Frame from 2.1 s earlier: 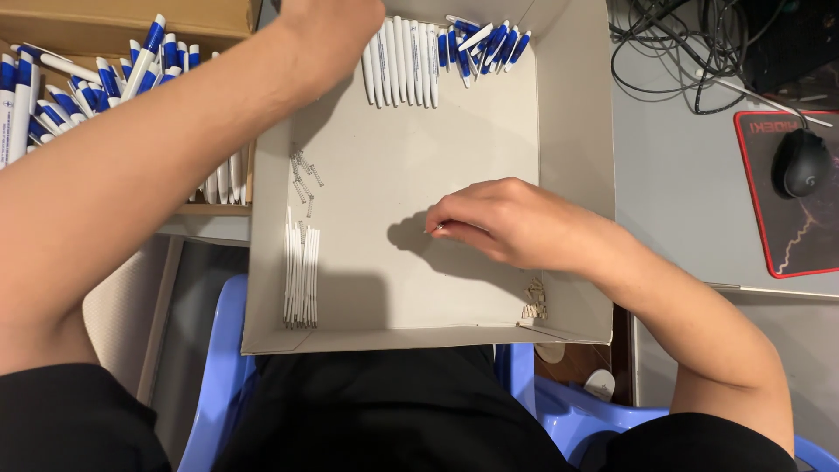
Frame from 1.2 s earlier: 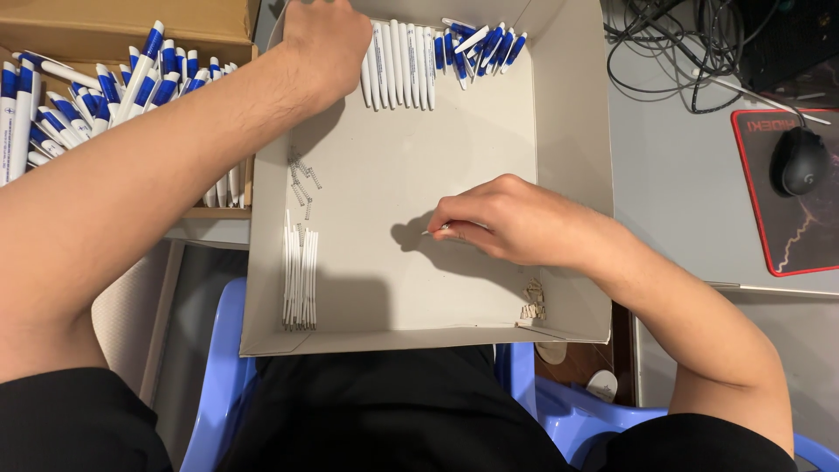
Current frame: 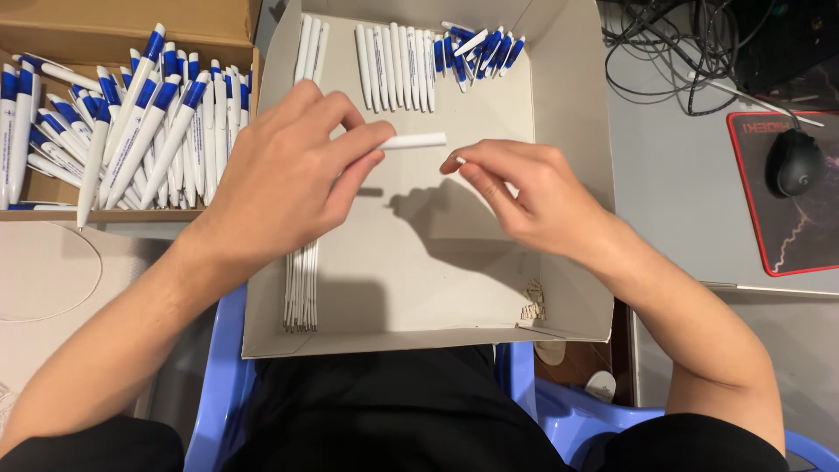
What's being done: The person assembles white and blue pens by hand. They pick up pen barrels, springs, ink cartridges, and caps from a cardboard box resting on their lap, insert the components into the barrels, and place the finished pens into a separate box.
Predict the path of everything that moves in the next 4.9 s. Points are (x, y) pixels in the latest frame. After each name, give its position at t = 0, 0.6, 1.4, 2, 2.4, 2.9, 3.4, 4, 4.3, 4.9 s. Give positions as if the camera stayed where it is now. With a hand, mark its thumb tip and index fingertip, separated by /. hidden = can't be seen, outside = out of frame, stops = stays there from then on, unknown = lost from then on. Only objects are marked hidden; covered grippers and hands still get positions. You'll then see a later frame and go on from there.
white pen barrel: (387, 143) (395, 163) (393, 182) (410, 196) (429, 199) (437, 207) (441, 209) (423, 215) (428, 211) (429, 211)
left hand: (378, 152)/(387, 135) (387, 168)/(398, 152) (392, 195)/(398, 181) (404, 216)/(388, 202) (319, 153)/(315, 149) (327, 173)/(320, 178) (428, 223)/(436, 187) (413, 214)/(425, 199) (417, 217)/(426, 202) (418, 221)/(424, 210)
right hand: (464, 170)/(446, 170) (464, 177)/(448, 169) (469, 179)/(454, 150) (442, 212)/(426, 170) (450, 199)/(440, 189) (455, 203)/(444, 193) (448, 208)/(451, 200) (487, 252)/(492, 234) (527, 282)/(527, 265) (521, 253)/(517, 249)

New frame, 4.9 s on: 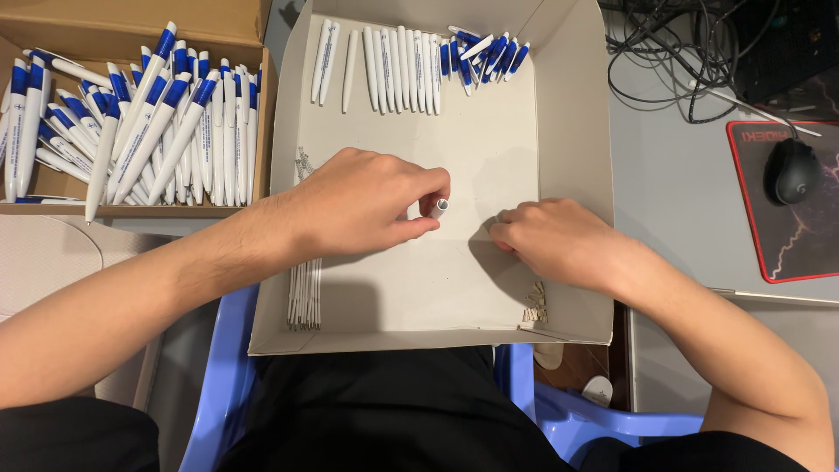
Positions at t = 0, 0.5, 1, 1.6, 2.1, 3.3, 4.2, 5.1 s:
blue and white pen cap: (476, 47) (476, 47) (476, 47) (476, 47) (476, 47) (476, 47) (477, 48) (498, 62)
left hand: (424, 222)/(430, 211) (424, 221)/(430, 212) (426, 221)/(430, 210) (426, 222)/(428, 212) (436, 221)/(427, 208) (447, 210)/(452, 207) (438, 214)/(423, 218) (439, 214)/(422, 220)
right hand: (524, 255)/(519, 251) (518, 237)/(520, 237) (530, 275)/(533, 265) (545, 294)/(548, 282) (519, 238)/(516, 238) (482, 205)/(472, 203) (502, 43)/(496, 41) (484, 38)/(500, 44)

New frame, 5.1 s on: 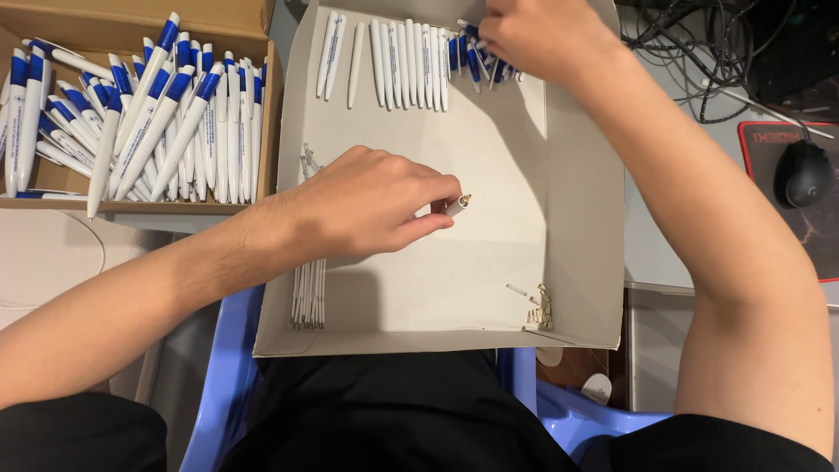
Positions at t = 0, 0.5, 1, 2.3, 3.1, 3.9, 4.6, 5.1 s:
white pen barrel: (454, 208) (456, 169) (457, 172) (438, 181) (455, 192) (445, 203) (448, 201) (461, 204)
small brass-colored pen insert: (467, 198) (479, 152) (484, 158) hidden hidden hidden hidden hidden
blue and white pen cap: (510, 59) (534, 75) (519, 144) (495, 184) (485, 196) (488, 205) stops
left hand: (446, 214)/(429, 220) (452, 179)/(451, 174) (454, 180)/(451, 181) (459, 187)/(465, 175) (460, 198)/(467, 192) (460, 219)/(459, 194) (463, 224)/(464, 190) (453, 202)/(438, 202)
right hand: (494, 33)/(510, 39) (533, 83)/(516, 57) (513, 146)/(514, 132) (482, 196)/(486, 174) (498, 195)/(505, 231) (490, 207)/(486, 209) (486, 215)/(477, 197) (482, 222)/(485, 193)

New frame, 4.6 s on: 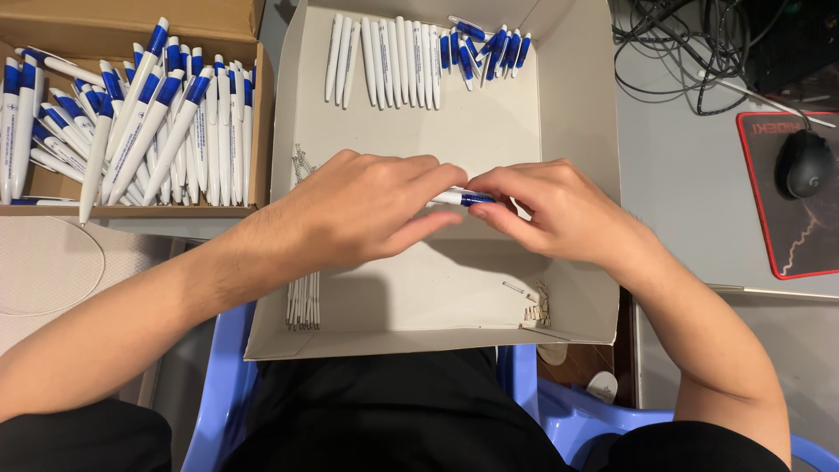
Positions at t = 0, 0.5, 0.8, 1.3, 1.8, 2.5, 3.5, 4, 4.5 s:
white pen barrel: (439, 198) (452, 200) (442, 198) (456, 195) (457, 200) (451, 196) (453, 199) (401, 125) hidden
blue and white pen cap: (478, 199) (480, 203) (472, 198) (483, 197) (481, 202) (484, 196) (476, 202) (443, 125) hidden
left hand: (454, 221)/(455, 187) (444, 199)/(429, 199) (452, 222)/(450, 191) (444, 201)/(440, 198) (444, 206)/(438, 199) (447, 210)/(442, 200) (396, 201)/(452, 187) (409, 143)/(405, 118) outside
right hand: (479, 211)/(469, 193) (474, 219)/(477, 189) (482, 200)/(492, 212) (478, 206)/(479, 196) (477, 216)/(479, 190) (477, 210)/(480, 194) (485, 203)/(490, 220) (472, 224)/(478, 241) (508, 290)/(538, 276)

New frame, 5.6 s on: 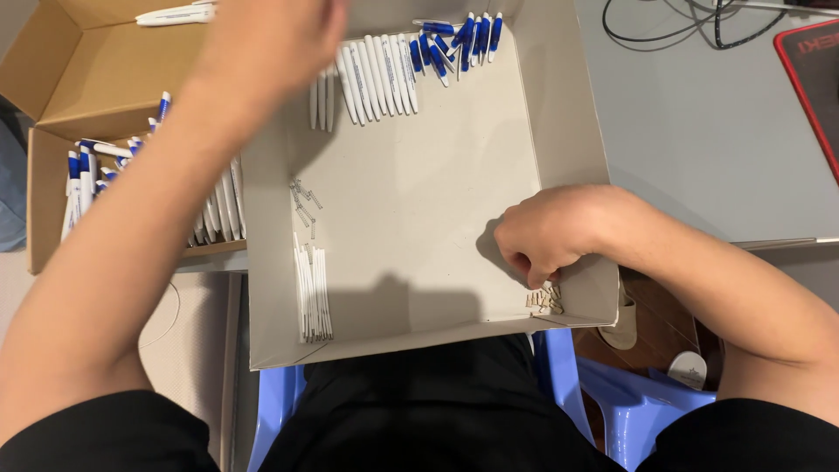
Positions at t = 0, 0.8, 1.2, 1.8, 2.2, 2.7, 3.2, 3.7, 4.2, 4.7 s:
white pen barrel: (330, 96) (333, 86) (334, 65) (330, 170) (331, 168) (352, 149) (359, 221) (357, 247) (351, 269) (359, 264)
left hand: (334, 0)/(325, 2) (302, 113)/(313, 117) (335, 73)/(307, 101) (293, 180)/(311, 172) (295, 183)/(311, 171) (363, 159)/(336, 166) (318, 258)/(337, 230) (313, 272)/(330, 258) (321, 275)/(324, 272) (331, 268)/(337, 267)
right hand: (541, 281)/(553, 279) (549, 288)/(565, 275) (546, 280)/(566, 273) (526, 249)/(532, 247) (521, 247)/(527, 244) (505, 239)/(517, 233) (499, 243)/(512, 235) stops

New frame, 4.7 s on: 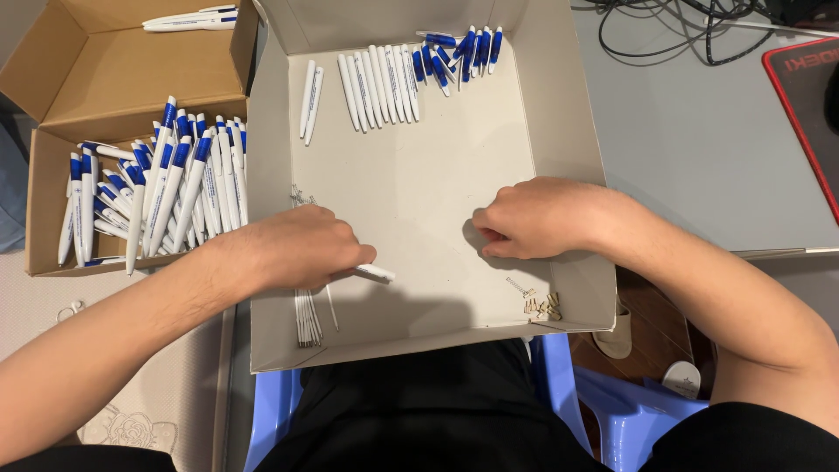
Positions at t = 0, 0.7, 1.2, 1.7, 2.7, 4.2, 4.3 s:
white pen barrel: (359, 267) (372, 263) (391, 169) (380, 158) (360, 203) (390, 179) (391, 188)
thin ink cartridge: (330, 302) (364, 281) (422, 217) (470, 180) (460, 182) (468, 163) (468, 154)
left hand: (332, 271)/(337, 270) (345, 270)/(354, 268) (412, 240)/(389, 206) (385, 177)/(383, 185) (357, 223)/(368, 210) (398, 188)/(407, 177) (393, 192)/(403, 186)
right hand: (493, 249)/(509, 242) (492, 246)/(505, 242) (440, 213)/(435, 201) (470, 151)/(462, 165) (463, 185)/(456, 197) (460, 167)/(454, 167) (463, 158)/(458, 159)

